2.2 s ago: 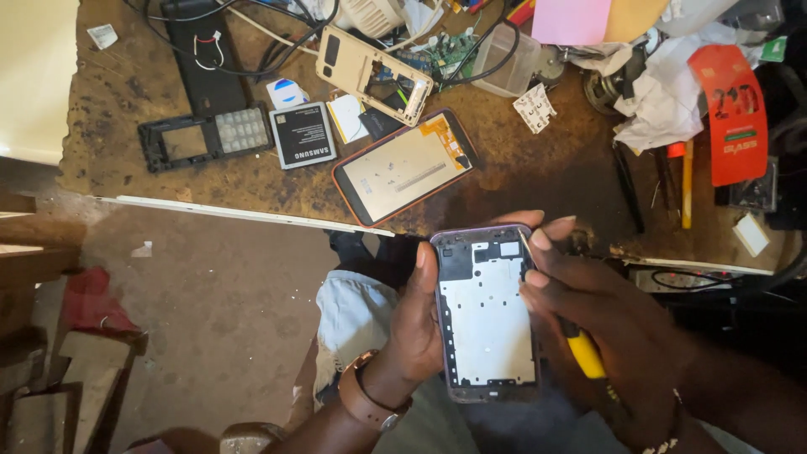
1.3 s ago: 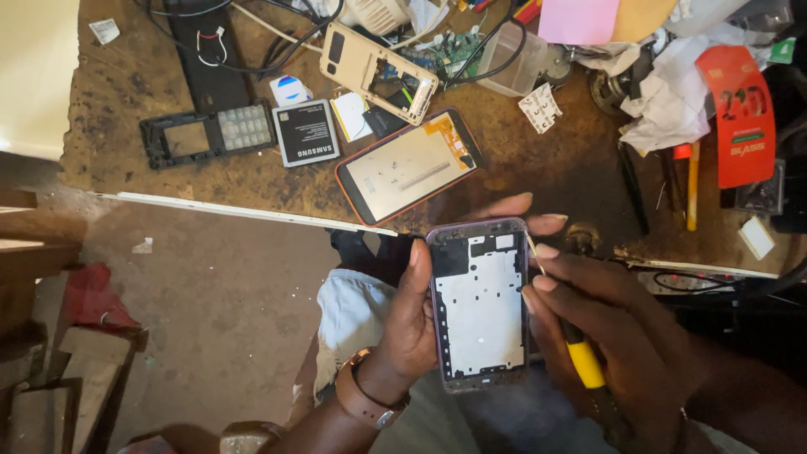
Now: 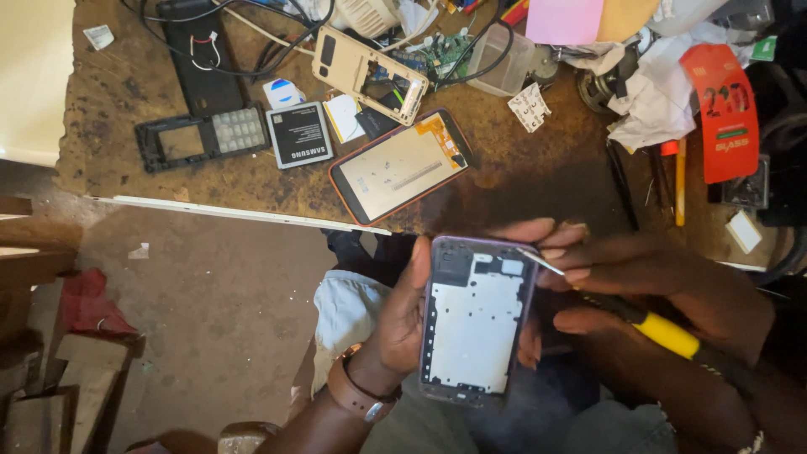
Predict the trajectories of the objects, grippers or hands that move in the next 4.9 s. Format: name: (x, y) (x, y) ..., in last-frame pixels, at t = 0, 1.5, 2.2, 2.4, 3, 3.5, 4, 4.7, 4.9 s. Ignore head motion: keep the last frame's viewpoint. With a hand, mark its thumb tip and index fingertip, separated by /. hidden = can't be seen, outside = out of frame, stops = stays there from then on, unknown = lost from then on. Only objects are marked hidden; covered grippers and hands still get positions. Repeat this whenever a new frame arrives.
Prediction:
purple phone frame with silver plate: (477, 322) (489, 332) (484, 326) (484, 325) (484, 325) (475, 318) (478, 318) stops
yellow and black screwdriver: (656, 327) (669, 315) (679, 328) (679, 329) (660, 323) (679, 329) (651, 327) (645, 322) (658, 313)
left hand: (418, 242)/(550, 222) (449, 251)/(570, 236) (426, 250)/(565, 223) (434, 248)/(572, 227) (439, 247)/(568, 238) (419, 239)/(542, 213) (421, 242)/(551, 218) (428, 245)/(563, 222) (432, 245)/(567, 228)
right hand: (582, 340)/(573, 272) (581, 287)/(530, 274) (630, 321)/(594, 283) (618, 313)/(575, 281) (617, 339)/(587, 283) (628, 309)/(592, 280) (569, 293)/(564, 278) (584, 303)/(550, 275) (572, 282)/(536, 286)

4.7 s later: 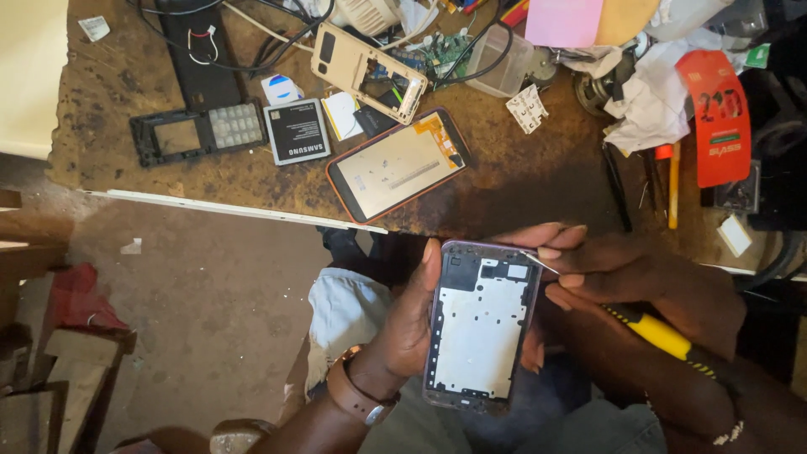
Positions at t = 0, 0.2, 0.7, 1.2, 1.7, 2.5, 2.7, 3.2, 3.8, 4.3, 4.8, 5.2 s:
purple phone frame with silver plate: (480, 327) (482, 325) (491, 314) (494, 313) (495, 316) (461, 287) (457, 291) (456, 285) (469, 290) (474, 297) stops
yellow and black screwdriver: (643, 324) (656, 316) (611, 300) (585, 302) (562, 294) (649, 288) (733, 258) (737, 277) (742, 311) (662, 253) (691, 252) (680, 259)
left hand: (430, 248)/(563, 225) (434, 248)/(568, 231) (467, 255)/(523, 195) (485, 261)/(525, 199) (495, 262)/(528, 202) (409, 218)/(496, 185) (406, 221)/(505, 194) (391, 217)/(490, 190) (420, 221)/(518, 201) (428, 230)/(524, 210) stops
right hand: (583, 305)/(549, 277) (571, 284)/(535, 289) (542, 274)/(543, 238) (556, 262)/(548, 258) (552, 274)/(562, 283) (630, 302)/(598, 270) (682, 234)/(633, 240) (528, 254)/(523, 246) (719, 327)/(631, 306) (626, 266)/(600, 250) (646, 268)/(606, 235) (594, 254)/(598, 238)

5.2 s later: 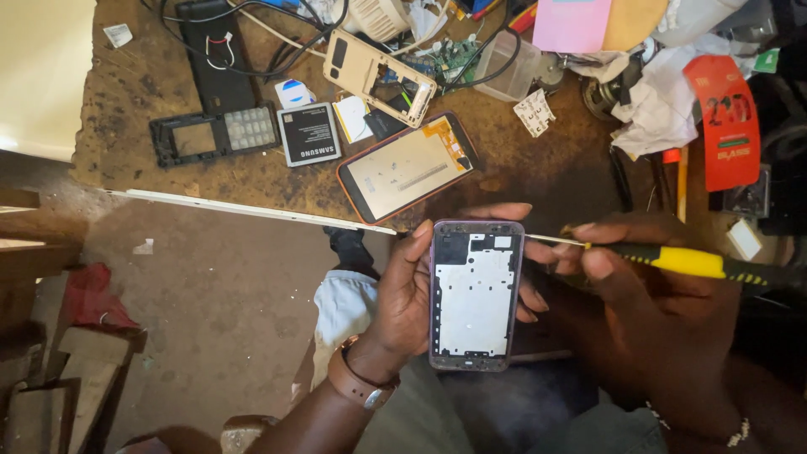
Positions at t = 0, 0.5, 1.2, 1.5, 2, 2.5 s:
purple phone frame with silver plate: (475, 295) (476, 295) (482, 301) (481, 310) (484, 315) (484, 305)
yellow and black screwdriver: (671, 259) (648, 264) (654, 262) (651, 268) (622, 271) (660, 275)
left hand: (429, 226)/(525, 210) (431, 224)/(526, 208) (440, 224)/(535, 212) (436, 228)/(541, 222) (445, 224)/(537, 225) (435, 225)/(538, 215)
right hand: (587, 253)/(591, 238) (574, 247)/(567, 236) (577, 241)/(570, 246) (579, 251)/(570, 253) (545, 254)/(542, 255) (586, 255)/(581, 255)

